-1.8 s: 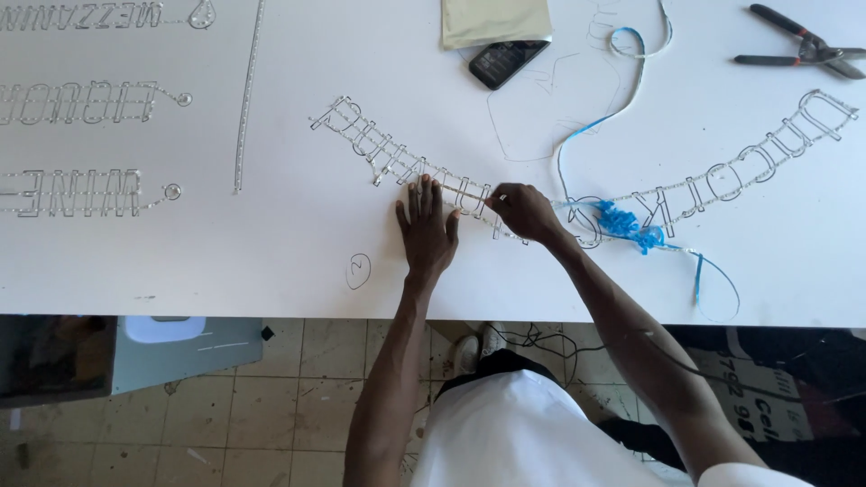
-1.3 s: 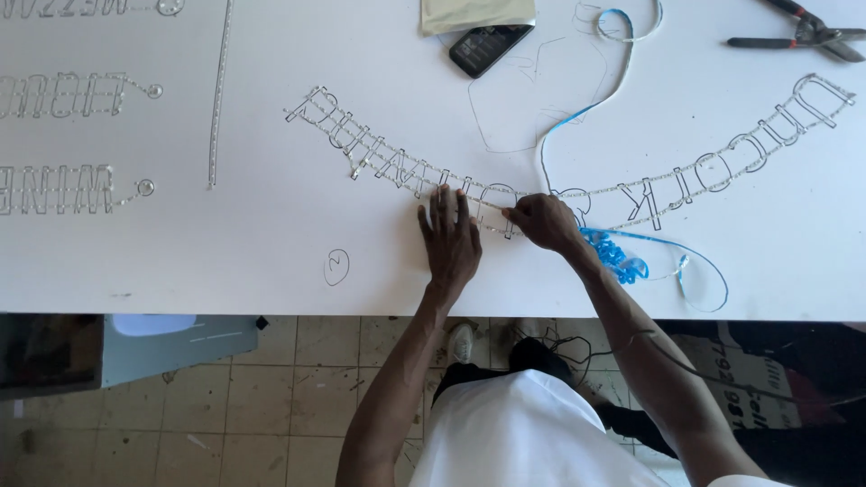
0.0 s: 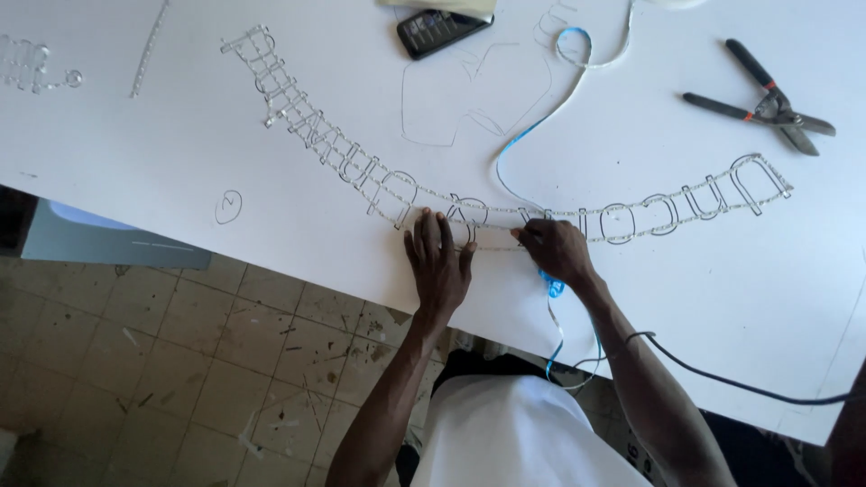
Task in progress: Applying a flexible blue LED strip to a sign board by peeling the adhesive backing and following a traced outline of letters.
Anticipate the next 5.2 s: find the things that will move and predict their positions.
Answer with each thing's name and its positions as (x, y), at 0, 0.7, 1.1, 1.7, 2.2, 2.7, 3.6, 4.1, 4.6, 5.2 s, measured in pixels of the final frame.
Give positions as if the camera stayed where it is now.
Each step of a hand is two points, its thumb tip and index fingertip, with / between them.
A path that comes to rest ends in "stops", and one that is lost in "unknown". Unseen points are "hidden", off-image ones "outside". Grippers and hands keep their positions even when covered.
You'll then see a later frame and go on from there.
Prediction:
white LED strip with blue backing: (511, 196) (587, 206) (584, 208) (585, 202) (593, 213) (643, 193) (633, 193) (651, 190) (648, 189) (681, 182)
tangle of blue backing tape: (552, 283) (649, 269) (697, 271) (697, 271) (674, 268) (855, 167) (833, 171) stops
left hand: (476, 243)/(442, 215) (500, 246)/(473, 223) (504, 244)/(474, 222) (505, 248)/(484, 223) (519, 247)/(511, 224) (555, 247)/(542, 225) (560, 250)/(543, 227) (563, 253)/(548, 227) (576, 256)/(560, 230) (656, 249)/(628, 222)
right hand: (521, 231)/(526, 241) (746, 205)/(748, 194) (527, 230)/(523, 223) (560, 236)/(553, 234) (613, 225)/(598, 225) outside (675, 179)/(665, 183) (596, 233)/(591, 224) (631, 219)/(617, 222) (687, 211)/(674, 217)

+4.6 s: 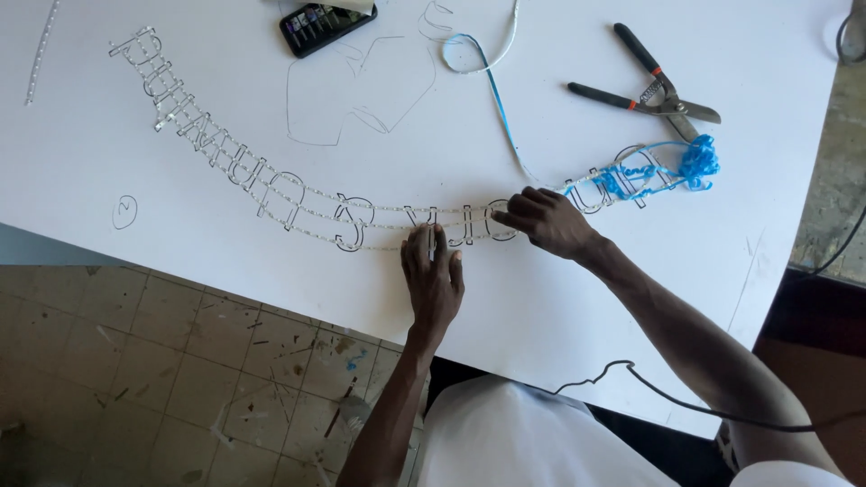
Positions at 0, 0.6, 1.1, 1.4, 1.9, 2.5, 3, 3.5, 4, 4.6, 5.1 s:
white LED strip with blue backing: (528, 184) (558, 177) (583, 148) (620, 127) (627, 140) (623, 140) (638, 134) (650, 136) (616, 101) (613, 114) (605, 129)
tangle of blue backing tape: (697, 161) (697, 161) (726, 181) (779, 160) (785, 155) stops
metal snips with black and orange handles: (655, 95) (655, 95) (655, 95) (655, 95) (655, 95) (655, 95) (655, 95) (646, 95) (735, 79) (766, 143) (707, 195)
left hand: (459, 253)/(442, 227) (531, 245)/(506, 218) (566, 237)/(539, 208) (595, 231)/(568, 201) (638, 218)/(614, 186) (663, 204)/(642, 171) (640, 175)/(641, 172) (613, 119)/(625, 99) (701, 104)/(715, 92) (678, 135)/(679, 134) (647, 169)/(649, 160)
right hand: (508, 215)/(499, 218) (564, 206)/(555, 212) (628, 183)/(613, 186) (703, 164)/(681, 159) (668, 177)/(661, 161) (667, 173)/(662, 150) (714, 147)/(707, 153) (656, 178)/(647, 164) (657, 143)/(767, 72) (715, 199)/(711, 166) (699, 242)/(699, 222)

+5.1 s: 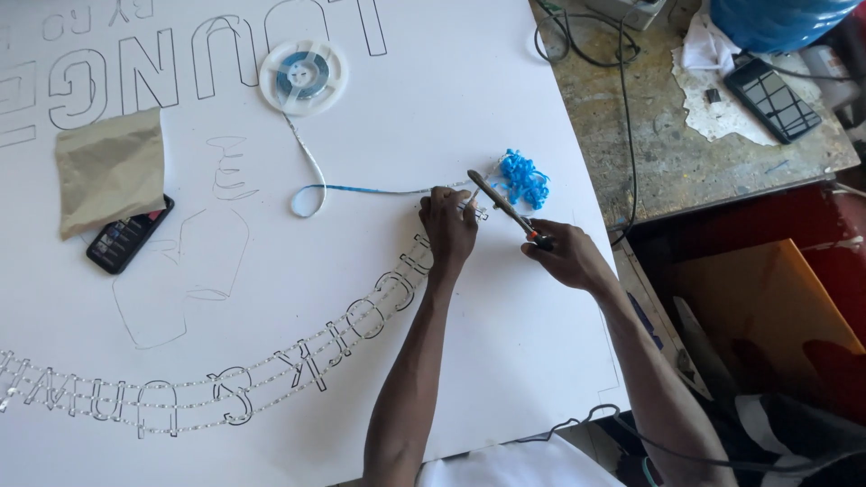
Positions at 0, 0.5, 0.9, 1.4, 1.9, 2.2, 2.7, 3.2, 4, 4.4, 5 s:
metal snips with black and orange handles: (511, 212) (520, 223) (512, 218) (511, 216) (511, 217) (510, 218) (512, 217) (513, 213) (517, 213) (517, 207) (538, 210)
right hand: (530, 251)/(525, 232) (543, 254)/(546, 237) (538, 249)/(539, 230) (541, 242)/(537, 228) (541, 241)/(538, 229) (532, 246)/(536, 232) (524, 244)/(537, 232) (530, 242)/(545, 213) (535, 238)/(544, 197) (564, 226)/(544, 185) (568, 235)/(559, 200)

